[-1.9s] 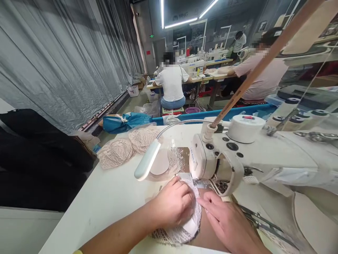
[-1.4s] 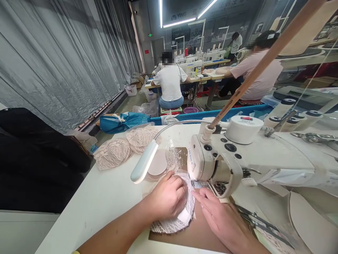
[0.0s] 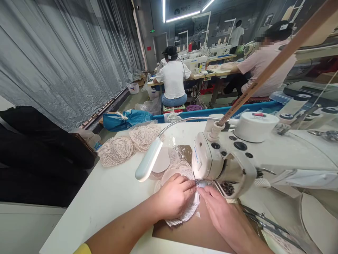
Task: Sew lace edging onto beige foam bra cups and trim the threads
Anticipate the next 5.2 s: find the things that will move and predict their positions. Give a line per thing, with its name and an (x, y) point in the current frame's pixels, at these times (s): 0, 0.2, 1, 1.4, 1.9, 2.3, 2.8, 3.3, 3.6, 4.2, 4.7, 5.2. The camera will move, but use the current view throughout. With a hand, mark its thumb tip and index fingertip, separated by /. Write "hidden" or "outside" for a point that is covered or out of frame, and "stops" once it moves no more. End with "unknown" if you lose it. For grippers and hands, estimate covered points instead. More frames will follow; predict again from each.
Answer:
beige foam bra cup with lace: (180, 195) (180, 192) (179, 187) (178, 187) (178, 187) (178, 188) (178, 188) (178, 185) (179, 183) (179, 181) stops
left hand: (190, 199)/(198, 190) (190, 196)/(198, 188) (188, 204)/(193, 187) (179, 201)/(174, 206) (175, 198)/(173, 204) (177, 232)/(187, 230) (191, 203)/(199, 194) (191, 201)/(196, 191) (189, 202)/(194, 195) (190, 208)/(194, 206) (189, 211)/(196, 209) (189, 198)/(196, 191)
right hand: (209, 198)/(198, 189) (210, 198)/(198, 189) (210, 200)/(198, 192) (208, 210)/(193, 206) (207, 214)/(193, 213) (208, 207)/(193, 204) (213, 207)/(196, 200) (214, 199)/(198, 188) (213, 209)/(195, 200) (212, 217)/(196, 213) (211, 213)/(195, 208) (213, 214)/(201, 217)

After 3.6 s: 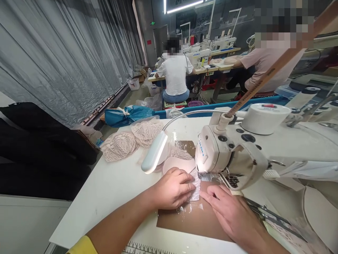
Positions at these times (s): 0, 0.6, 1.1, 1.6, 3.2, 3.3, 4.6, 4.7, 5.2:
beige foam bra cup with lace: (182, 177) (182, 175) (182, 175) (182, 173) (177, 165) (178, 171) (175, 187) (175, 187) (176, 182)
left hand: (192, 195)/(197, 189) (193, 201)/(197, 198) (193, 203)/(199, 201) (192, 191)/(200, 185) (191, 182)/(192, 173) (191, 190)/(186, 180) (200, 198)/(201, 189) (200, 198)/(201, 189) (196, 193)/(199, 185)
right hand: (216, 202)/(198, 193) (215, 209)/(199, 205) (214, 205)/(198, 200) (216, 206)/(204, 209) (218, 193)/(201, 182) unknown

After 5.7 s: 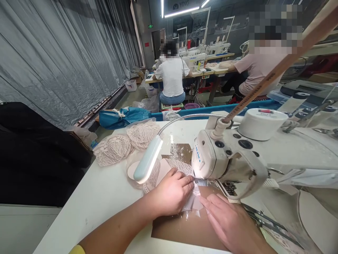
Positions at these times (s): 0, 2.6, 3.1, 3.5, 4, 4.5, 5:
beige foam bra cup with lace: (170, 182) (183, 224) (187, 245) (190, 249) outside (192, 244) (191, 238)
black metal thread snips: (256, 214) hidden (240, 220) (202, 210) (202, 213) (224, 217) (225, 205)
left hand: (189, 196)/(193, 187) (182, 195)/(178, 192) (194, 215)/(191, 207) (196, 222)/(197, 213) (201, 226)/(195, 220) (192, 207)/(191, 202) (189, 204)/(188, 200)

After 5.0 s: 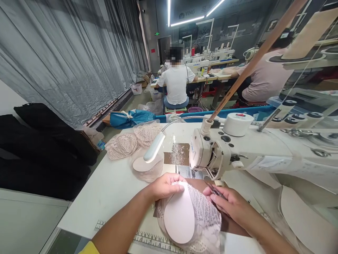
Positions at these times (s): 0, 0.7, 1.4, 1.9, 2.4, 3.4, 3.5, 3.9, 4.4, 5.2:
beige foam bra cup with lace: (186, 215) (191, 223) (189, 218) (188, 217) (189, 208) (177, 187) (176, 187) (177, 184) (176, 179) (181, 200)
black metal thread snips: (214, 190) (210, 197) (209, 198) (210, 198) (217, 194) (200, 204) (200, 204) (199, 204) (199, 201) (206, 191)
left hand: (186, 188)/(186, 188) (178, 210)/(182, 190) (173, 192)/(171, 190) (169, 198)/(173, 189) (193, 209)/(198, 204) (182, 187)/(194, 180) (182, 187)/(194, 179) (184, 190)/(195, 184) (187, 188)/(194, 181) (189, 233)/(188, 205)
right hand: (208, 192)/(205, 198) (200, 197)/(200, 199) (200, 197)/(204, 203) (200, 196)/(203, 202) (205, 190)/(210, 198) (211, 203)/(193, 191) (211, 203)/(193, 191) (211, 203)/(193, 190) (210, 200)/(194, 186) (200, 190)/(194, 179)

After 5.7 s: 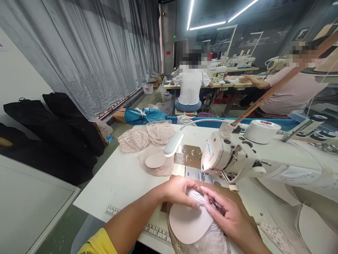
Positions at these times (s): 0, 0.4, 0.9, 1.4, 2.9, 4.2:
black metal thread snips: (214, 204) (214, 201) (208, 200) (209, 203) (206, 202) (209, 202)
left hand: (201, 211)/(201, 194) (202, 208)/(197, 202) (203, 202)/(203, 201) (204, 204)/(201, 206) (203, 207)/(191, 207) (201, 207)/(198, 205)
right hand: (206, 201)/(199, 187) (207, 201)/(201, 188) (209, 200)/(200, 193) (205, 201)/(200, 200) (201, 201)/(196, 201) (209, 201)/(201, 196)

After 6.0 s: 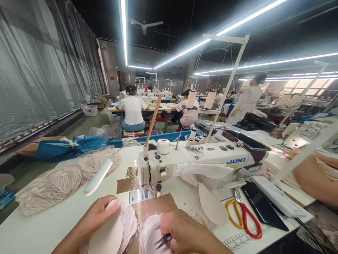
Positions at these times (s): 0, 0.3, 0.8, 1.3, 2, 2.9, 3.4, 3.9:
beige foam bra cup with lace: (154, 238) (163, 242) (157, 248) stops
beige foam bra cup with lace: (111, 233) (116, 240) (117, 243) (115, 245) outside outside outside outside
black metal thread snips: (163, 241) (162, 215) (146, 214) (145, 213) (142, 213) (143, 215) (136, 216) (140, 214)
left hand: (122, 203)/(114, 213) (127, 205)/(121, 215) (124, 207)/(122, 213) (122, 207)/(123, 210) (125, 229)/(123, 223) (130, 217)/(131, 218) (132, 221)/(131, 226) (118, 225)/(116, 227)
right hand: (172, 244)/(175, 243) (153, 217)/(154, 227) (140, 203)/(139, 221) (134, 223)/(139, 227) (131, 217)/(134, 222) (138, 216)/(137, 213) (133, 215)/(134, 221) (132, 218)/(135, 226)

